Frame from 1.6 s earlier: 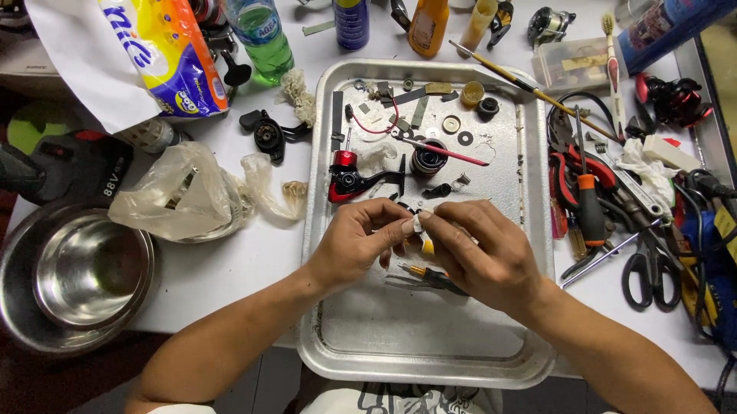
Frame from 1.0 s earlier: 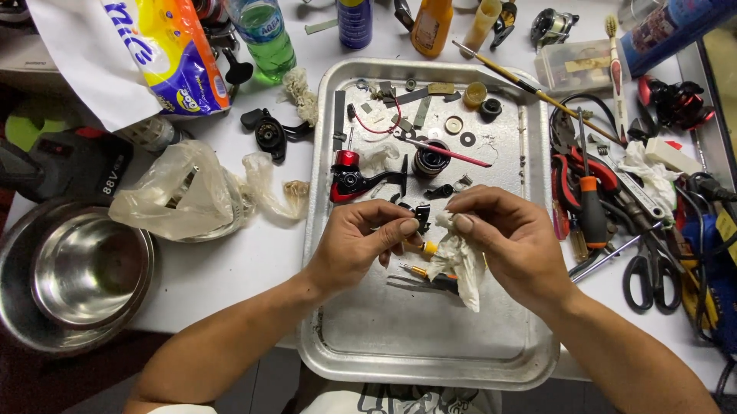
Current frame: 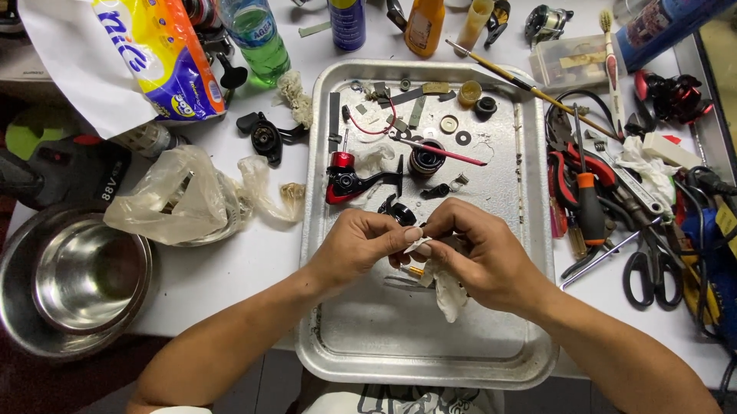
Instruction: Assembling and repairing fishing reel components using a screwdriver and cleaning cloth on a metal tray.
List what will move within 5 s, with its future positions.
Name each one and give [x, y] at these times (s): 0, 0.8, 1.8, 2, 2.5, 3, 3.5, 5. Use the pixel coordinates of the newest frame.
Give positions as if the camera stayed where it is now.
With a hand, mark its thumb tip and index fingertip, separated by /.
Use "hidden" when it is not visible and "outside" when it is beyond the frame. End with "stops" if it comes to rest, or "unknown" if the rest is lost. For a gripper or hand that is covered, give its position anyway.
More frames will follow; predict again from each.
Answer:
crumpled white tissue: [446, 279] [459, 273] [458, 279] [456, 284] [452, 281] [450, 285] [445, 291] [424, 273]
left hand: [417, 231]/[414, 246] [411, 215]/[414, 233] [419, 245]/[424, 237] [415, 244]/[424, 237] [417, 245]/[425, 236] [416, 246]/[425, 237] [422, 238]/[425, 246] [402, 215]/[406, 230]
right hand: [424, 246]/[424, 239] [438, 238]/[435, 222] [430, 238]/[429, 236] [426, 249]/[429, 239] [430, 231]/[431, 237] [426, 240]/[432, 238] [417, 254]/[428, 240] [427, 257]/[433, 246]

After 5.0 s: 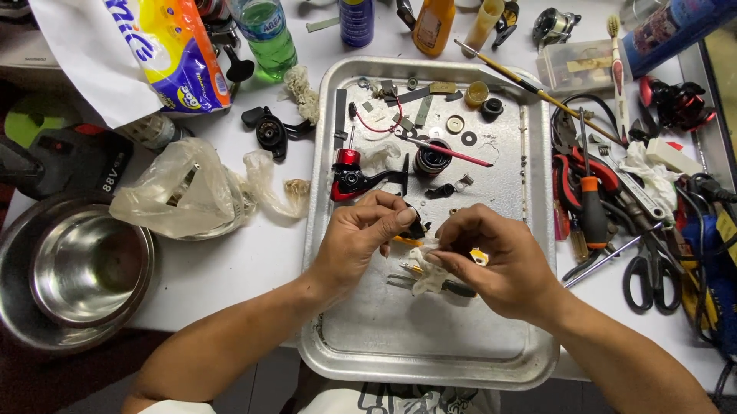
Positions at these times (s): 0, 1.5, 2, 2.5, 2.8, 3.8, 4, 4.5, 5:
crumpled white tissue: [430, 271] [430, 265] [423, 261] [422, 258] [419, 255] [671, 168] [660, 184] stops
small black plastic reel cover: [416, 228] [429, 240] [432, 231] [424, 229] [423, 229] [419, 239] [419, 243] [426, 253] [428, 231]
left hand: [410, 213]/[412, 229] [425, 231]/[426, 251] [425, 233]/[430, 231] [424, 231]/[426, 228] [418, 232]/[421, 226] [415, 245]/[418, 237] [419, 249]/[421, 236] [428, 262]/[431, 249] [425, 242]/[427, 234]
right hand: [434, 256]/[440, 245] [440, 235]/[437, 224] [434, 241]/[426, 214] [430, 234]/[426, 228] [433, 227]/[429, 228] outside/[724, 120] [674, 143]/[693, 117] [432, 264]/[440, 254] [429, 251]/[436, 231]

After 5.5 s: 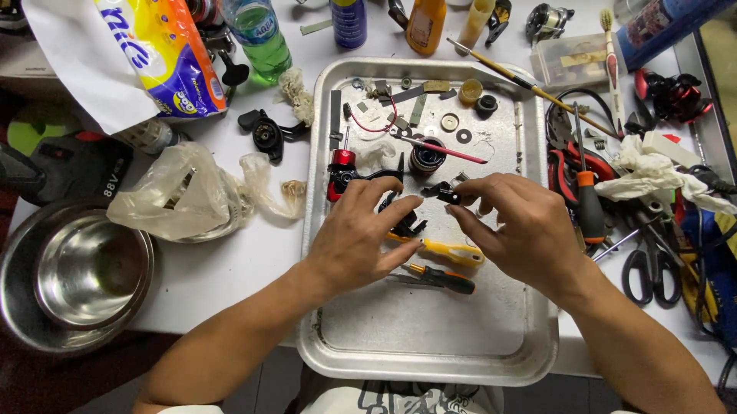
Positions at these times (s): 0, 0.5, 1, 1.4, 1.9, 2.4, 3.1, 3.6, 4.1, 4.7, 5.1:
small black plastic reel cover: [448, 198] [446, 200] [445, 205] [450, 222] hidden hidden hidden hidden hidden hidden hidden
black reel rotor: [402, 219] [402, 219] [402, 219] [402, 219] [402, 219] [410, 218] [412, 221] [413, 219] [415, 217] [428, 211] [436, 216]
left hand: [419, 243]/[417, 197] [415, 235]/[403, 196] [413, 233]/[409, 199] [416, 232]/[412, 199] [419, 232]/[417, 200] [416, 231]/[417, 200] [418, 230]/[417, 200] [420, 230]/[415, 199] [421, 230]/[413, 196] [429, 229]/[417, 191] [429, 233]/[418, 198]
right hand: [447, 214]/[459, 193] [444, 216]/[453, 196] [452, 215]/[452, 200] [464, 233]/[464, 223] [442, 231]/[442, 221] [436, 233]/[435, 226] [435, 230]/[437, 224] [433, 230]/[433, 224] [435, 224]/[439, 220] [443, 218]/[445, 212] [447, 219]/[446, 212]

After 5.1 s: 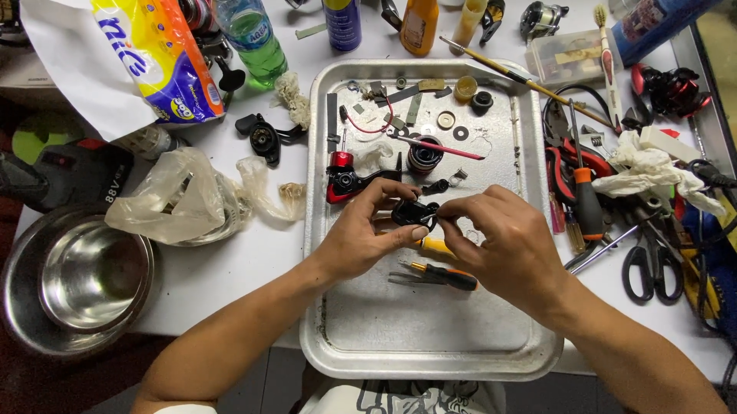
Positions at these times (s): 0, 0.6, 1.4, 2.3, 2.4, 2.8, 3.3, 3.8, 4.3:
crumpled white tissue: [646, 170] [646, 170] [646, 170] [646, 170] [646, 170] [646, 170] [630, 158] [639, 149] [641, 146]
black reel rotor: [413, 214] [413, 214] [416, 220] [416, 221] [413, 217] [401, 203] [393, 190] [353, 161] [374, 175]
left hand: [424, 233]/[413, 197] [425, 233]/[410, 201] [424, 236]/[417, 200] [420, 234]/[417, 197] [411, 231]/[414, 200] [397, 218]/[399, 187] [387, 205]/[386, 174] [341, 178]/[338, 141] [370, 193]/[362, 159]
right hand: [441, 218]/[440, 211] [453, 213]/[451, 215] [441, 223]/[436, 214] [449, 207]/[445, 199] [463, 201]/[472, 182] [579, 141]/[610, 132] [611, 192]/[612, 174] [629, 172]/[645, 171] [624, 169]/[640, 166]

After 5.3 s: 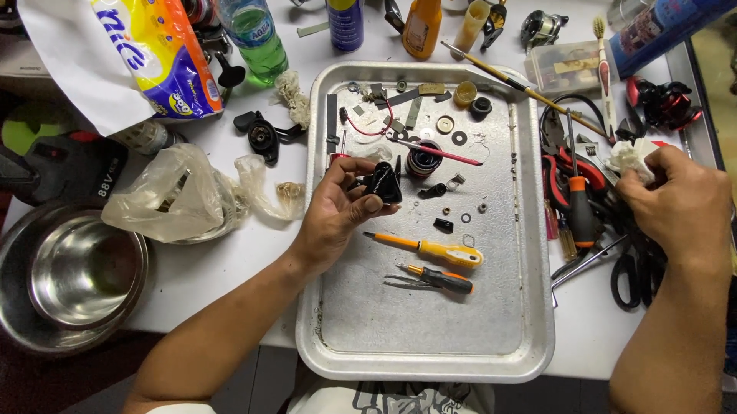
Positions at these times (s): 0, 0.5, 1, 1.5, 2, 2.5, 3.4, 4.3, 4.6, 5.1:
crumpled white tissue: [631, 159] [633, 159] [633, 163] [639, 177] stops
small black plastic reel cover: [443, 225] [443, 225] [443, 225] [443, 225] [443, 225] [442, 227] [432, 243] [420, 236] stops
black reel rotor: [381, 184] [381, 183] [382, 187] [386, 189] [402, 209] [406, 219] [406, 227] stops
left hand: [374, 200]/[374, 169] [373, 200]/[372, 167] [374, 203]/[374, 170] [376, 207]/[377, 175] [405, 235]/[399, 186] [414, 244]/[416, 194] [419, 255]/[414, 204] [419, 255]/[422, 206] [417, 253]/[425, 213] [415, 252]/[428, 219]
right hand: [630, 170]/[648, 171] [625, 167]/[639, 177] [595, 177]/[642, 165] [515, 195]/[532, 187] [447, 231]/[451, 218] [451, 233]/[453, 218] [442, 251]/[441, 245] [427, 242]/[436, 241] [425, 235]/[441, 233] [420, 238]/[437, 238]

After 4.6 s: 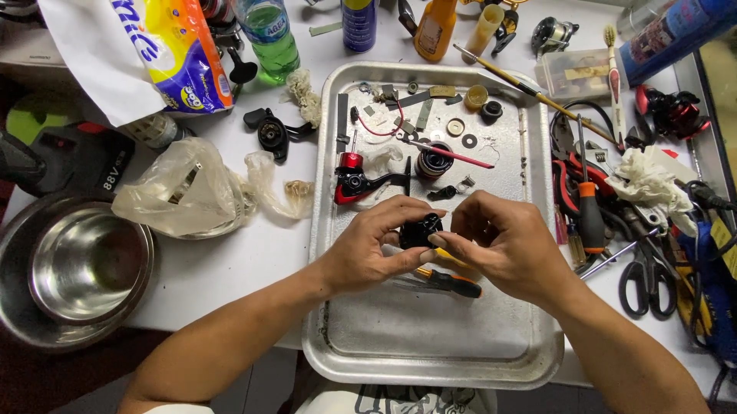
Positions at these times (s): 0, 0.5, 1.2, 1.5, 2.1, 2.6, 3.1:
small black plastic reel cover: [433, 232] [430, 233] [434, 230] [410, 198] [418, 205] [419, 205] [422, 213]
black reel rotor: [419, 231] [416, 231] [420, 223] [396, 191] [402, 202] [402, 203] [406, 210]
left hand: [429, 253]/[437, 214] [427, 252]/[440, 219] [431, 241]/[440, 210] [404, 212]/[408, 183] [413, 224]/[409, 180] [413, 225]/[407, 182] [416, 234]/[411, 189]
right hand: [437, 235]/[453, 234] [432, 239]/[449, 240] [443, 223]/[457, 226] [520, 162]/[516, 162] [535, 212]/[539, 203] [526, 191]/[530, 172] [541, 187]/[534, 173]

